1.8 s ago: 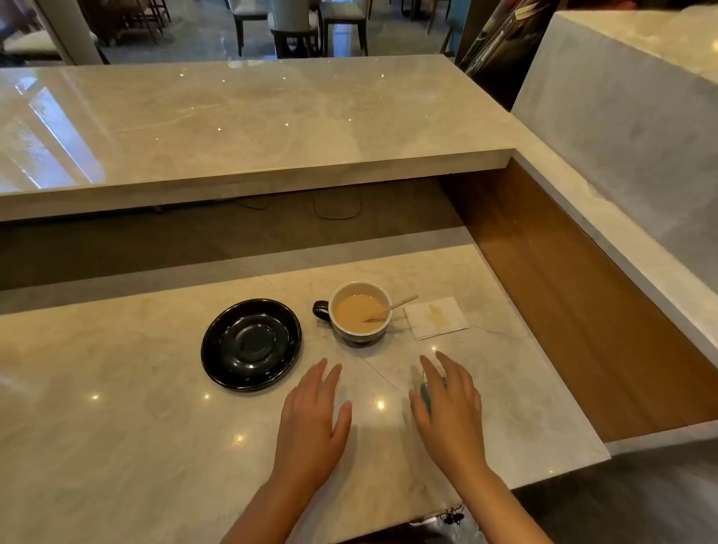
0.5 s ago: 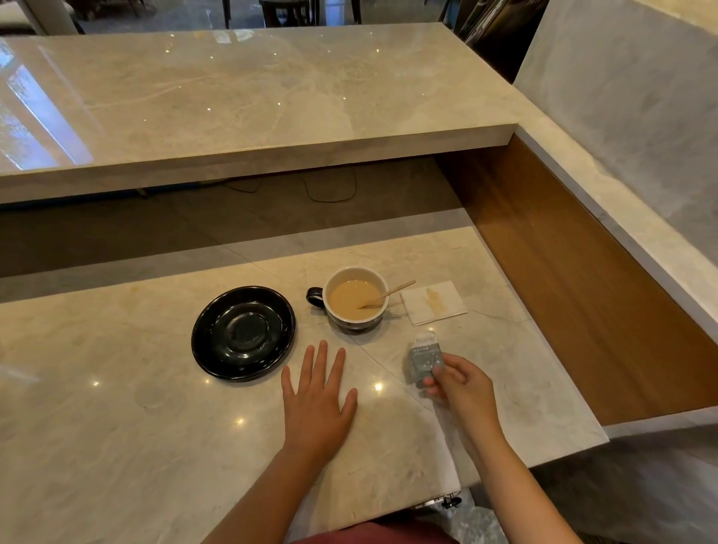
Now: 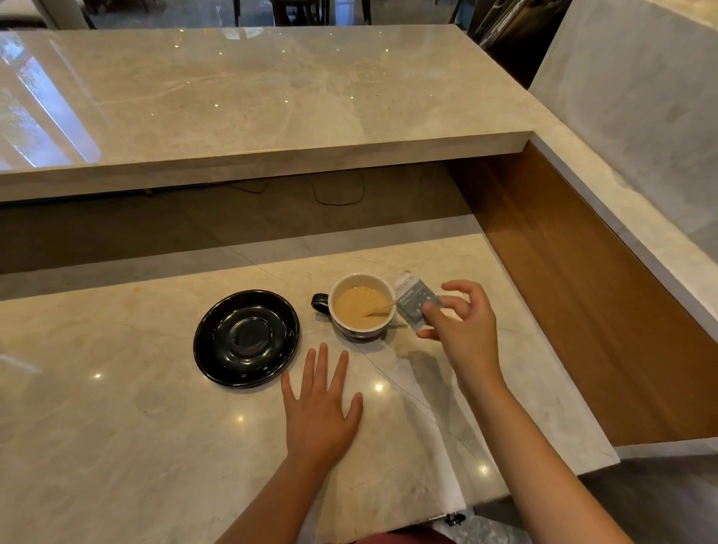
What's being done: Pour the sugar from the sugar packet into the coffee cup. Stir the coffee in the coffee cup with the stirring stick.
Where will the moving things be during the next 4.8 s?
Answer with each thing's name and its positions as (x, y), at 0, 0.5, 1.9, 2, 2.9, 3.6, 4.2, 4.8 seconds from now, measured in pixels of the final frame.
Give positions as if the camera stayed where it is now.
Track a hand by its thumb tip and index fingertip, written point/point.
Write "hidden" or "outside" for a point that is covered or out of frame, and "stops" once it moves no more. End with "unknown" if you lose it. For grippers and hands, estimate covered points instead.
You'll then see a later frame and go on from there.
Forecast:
grey sugar packet: (416, 301) (378, 277) (371, 281) (379, 280) (434, 333) (435, 383) (424, 385) (429, 390)
right hand: (426, 303)/(438, 287) (389, 268)/(390, 256) (387, 272)/(385, 268) (396, 272)/(393, 268) (444, 349)/(447, 342) (450, 390)/(456, 391) (424, 402)/(421, 381) (405, 297)/(409, 265)

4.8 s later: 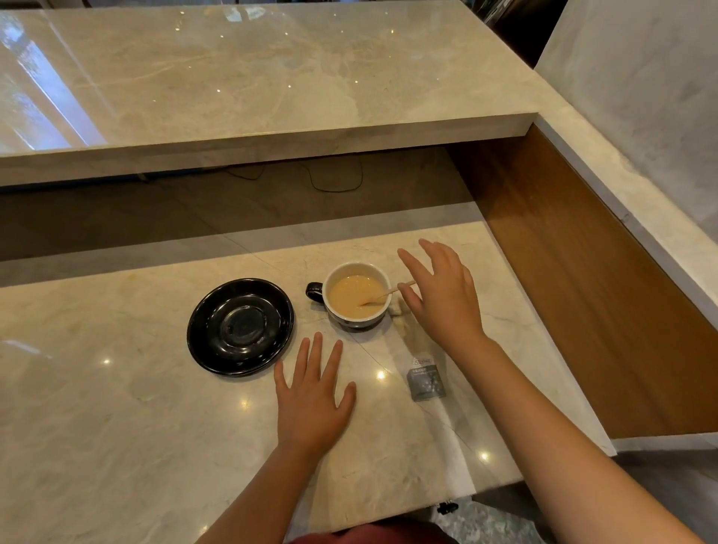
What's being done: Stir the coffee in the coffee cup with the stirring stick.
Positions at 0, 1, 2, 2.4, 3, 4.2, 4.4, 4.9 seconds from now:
wooden stirring stick: (386, 294) (371, 279) (386, 276) (381, 304) (395, 282) (393, 295) (372, 299) (390, 279)
right hand: (400, 285)/(404, 252) (390, 268)/(384, 264) (405, 273)/(396, 269) (400, 298)/(389, 295) (417, 278)/(407, 275) (408, 285)/(399, 286) (389, 298)/(381, 292) (404, 279)/(398, 275)

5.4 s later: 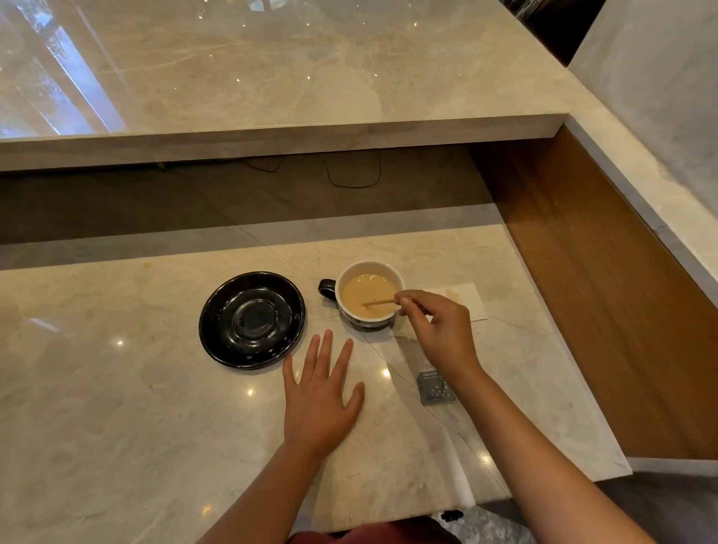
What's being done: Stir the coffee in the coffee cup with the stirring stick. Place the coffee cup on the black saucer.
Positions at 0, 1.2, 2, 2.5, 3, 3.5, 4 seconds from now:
wooden stirring stick: (389, 301) (486, 301) (464, 333) (458, 319) stops
left hand: (359, 378)/(346, 338) (360, 379)/(347, 338) (360, 380)/(346, 339) (360, 380)/(346, 339) (357, 383)/(344, 342) (347, 391)/(336, 348) (348, 391)/(334, 348)
right hand: (405, 302)/(396, 293) (516, 312)/(513, 298) (486, 386)/(476, 364) (478, 367)/(475, 348) (358, 325)/(365, 262) (361, 328)/(353, 260) (352, 332)/(350, 265)

